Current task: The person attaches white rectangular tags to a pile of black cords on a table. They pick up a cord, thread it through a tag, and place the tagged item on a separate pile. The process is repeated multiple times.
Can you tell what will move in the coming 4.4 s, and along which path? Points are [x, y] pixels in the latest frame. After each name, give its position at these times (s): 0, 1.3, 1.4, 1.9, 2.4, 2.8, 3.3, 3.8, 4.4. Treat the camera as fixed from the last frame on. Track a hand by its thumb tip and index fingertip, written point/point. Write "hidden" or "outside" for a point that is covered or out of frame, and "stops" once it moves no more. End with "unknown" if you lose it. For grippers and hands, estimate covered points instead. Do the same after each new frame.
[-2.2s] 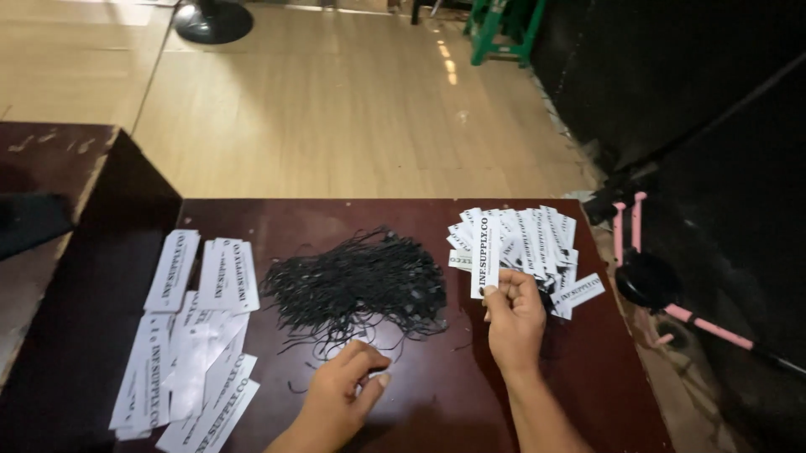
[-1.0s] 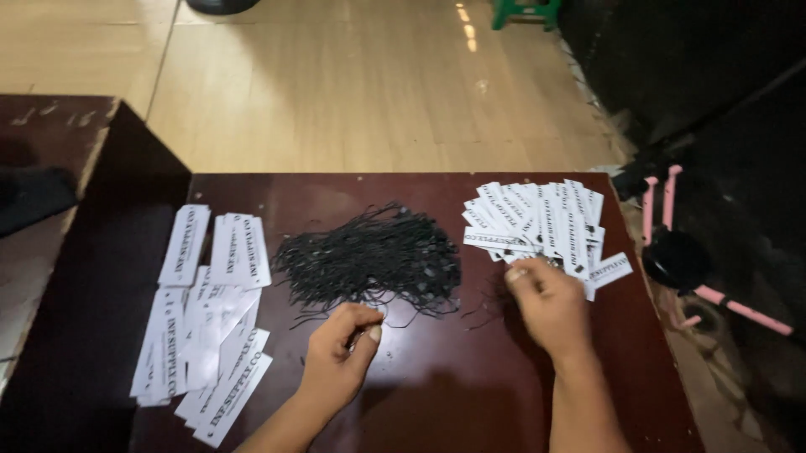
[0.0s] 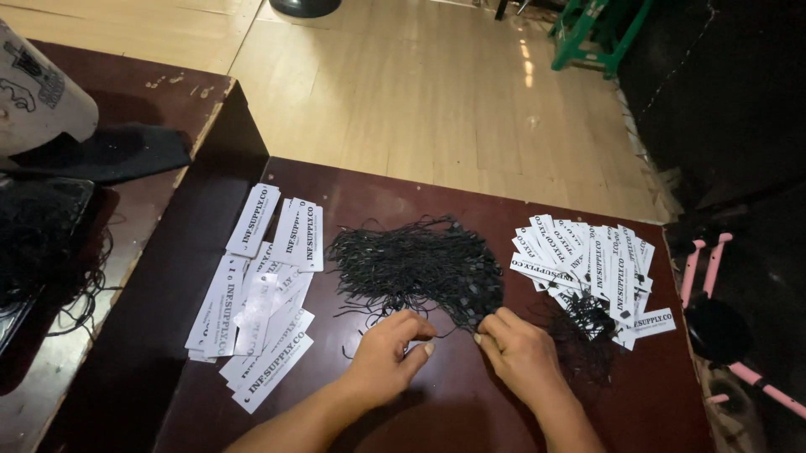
black cord with plastic seal: hidden hidden hidden hidden [444, 345] [443, 345] [448, 345] [439, 342] [457, 333]
left hand: [428, 346]/[433, 338] [430, 348]/[434, 340] [430, 348]/[434, 340] [431, 348]/[434, 339] [434, 369]/[449, 332] [436, 359]/[442, 338] [435, 355]/[438, 351] stops
right hand: [480, 334]/[484, 337] [476, 340]/[481, 342] [476, 339]/[482, 342] [478, 340]/[482, 342] [454, 350]/[447, 351] [460, 345]/[454, 341] [464, 337]/[463, 343] [443, 357]/[444, 341] [498, 332]/[491, 335]

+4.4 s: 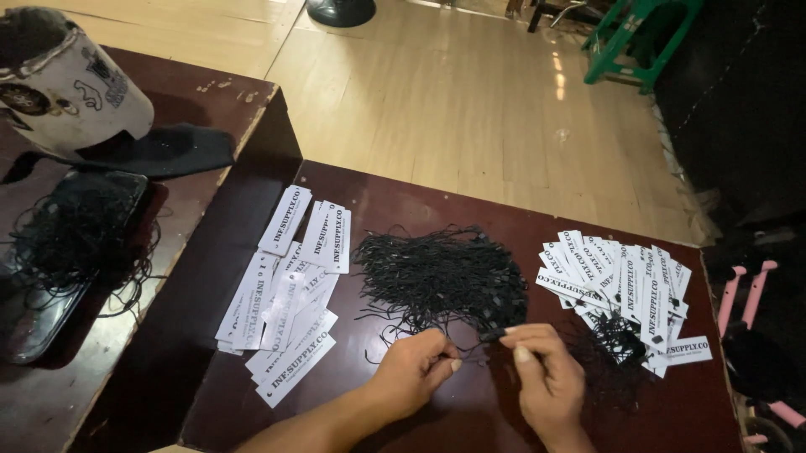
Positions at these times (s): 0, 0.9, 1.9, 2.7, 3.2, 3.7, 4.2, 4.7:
black cord with plastic seal: [479, 345] [465, 364] [474, 349] [465, 361] [459, 354] stops
left hand: [455, 364]/[454, 359] [454, 360]/[458, 360] [455, 358]/[459, 353] [460, 372]/[468, 343] [389, 314]/[383, 296] [323, 321]/[299, 314] [322, 291]/[301, 290] [318, 289]/[298, 287]
right hand: [522, 347]/[514, 350] [484, 369]/[475, 381] [492, 378]/[488, 364] [461, 370]/[462, 376] [472, 360]/[471, 366] stops

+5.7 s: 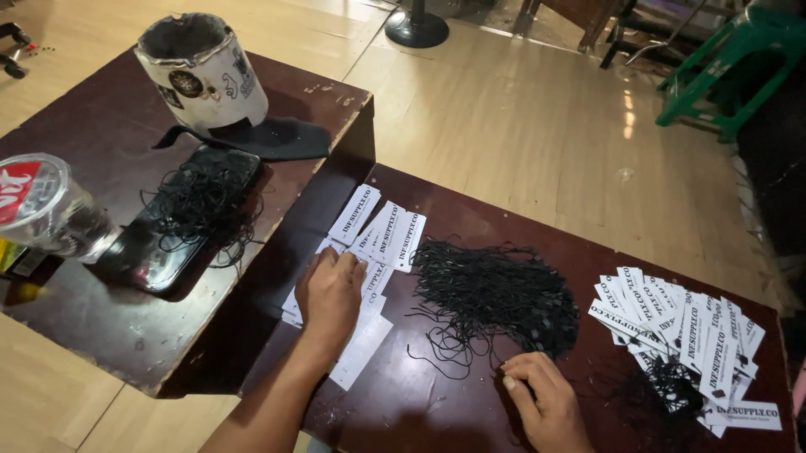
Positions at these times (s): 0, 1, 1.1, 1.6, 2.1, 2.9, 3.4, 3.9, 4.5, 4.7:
black cord with plastic seal: [496, 365] [496, 372] [502, 373] [524, 400] [521, 367] stops
white printed tag: [359, 271] [443, 341] [463, 348] [509, 350] [495, 369] [502, 383] [500, 385] [500, 386] [502, 388] [498, 393]
left hand: [361, 264]/[347, 274] [434, 284]/[445, 274] [453, 291]/[468, 284] [496, 318]/[495, 299] [512, 343]/[521, 339] [521, 363]/[528, 361] [519, 365]/[529, 357] [522, 366]/[530, 360] [526, 367]/[528, 365] [519, 359]/[519, 369]
right hand: [510, 376]/[508, 382] [513, 382]/[510, 389] [516, 381]/[514, 389] [525, 372]/[526, 378] [530, 368]/[527, 378] [535, 364]/[530, 369] [535, 364]/[531, 368] [535, 365]/[532, 370] [534, 366]/[531, 372] [529, 369]/[527, 375]

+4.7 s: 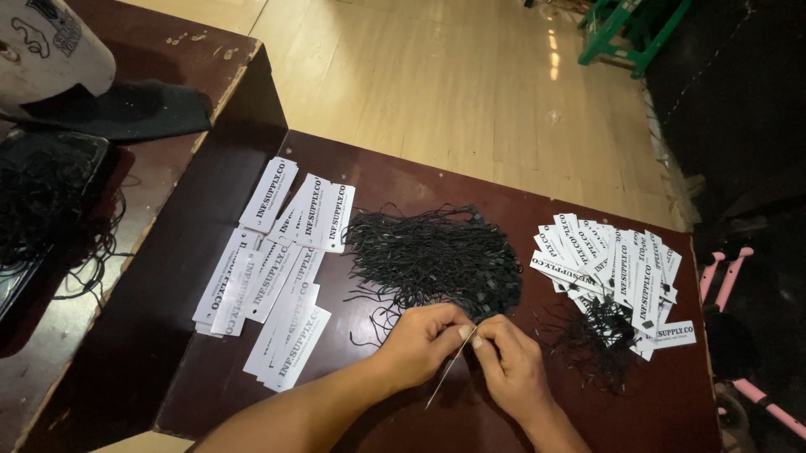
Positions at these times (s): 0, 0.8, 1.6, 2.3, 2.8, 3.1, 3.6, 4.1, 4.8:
black cord with plastic seal: [474, 337] [470, 341] [449, 310] [467, 340] [473, 342] [478, 342] [477, 347] [474, 347] [480, 349]
white printed tag: [451, 366] [443, 376] [457, 333] [475, 319] [485, 311] [502, 300] [493, 302] [484, 318] [483, 346]
left hand: [468, 328]/[469, 337] [466, 330]/[460, 341] [435, 282]/[435, 296] [462, 326]/[464, 329] [456, 337]/[471, 334] [449, 340]/[465, 340] [461, 348]/[470, 341] [473, 360]/[477, 341] [478, 358]/[479, 360]
right hand: [479, 336]/[478, 341] [468, 348]/[474, 330] [479, 341]/[484, 349] [487, 335]/[491, 342] [493, 329]/[496, 338] [506, 323]/[507, 331] [500, 324]/[501, 331] [493, 335]/[498, 343] [486, 345]/[488, 347]

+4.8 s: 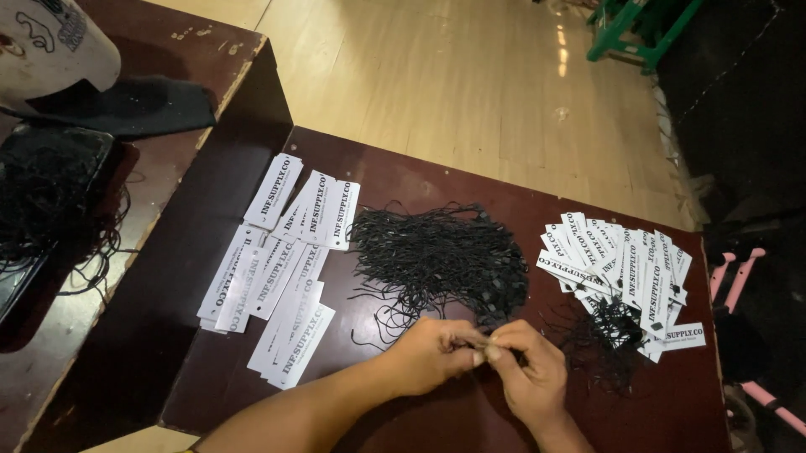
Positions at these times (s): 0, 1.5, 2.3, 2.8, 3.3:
black cord with plastic seal: [485, 349] [570, 326] [628, 311] [620, 305] [620, 305]
white printed tag: [487, 345] [601, 275] [656, 289] [653, 285] [654, 282]
left hand: [483, 357]/[483, 359] [469, 346]/[477, 342] [468, 340]/[481, 317] [466, 337]/[479, 312] [466, 334]/[479, 310]
right hand: [491, 344]/[493, 346] [583, 307]/[591, 310] [635, 309]/[632, 309] [631, 304]/[653, 295] [587, 304]/[592, 297]

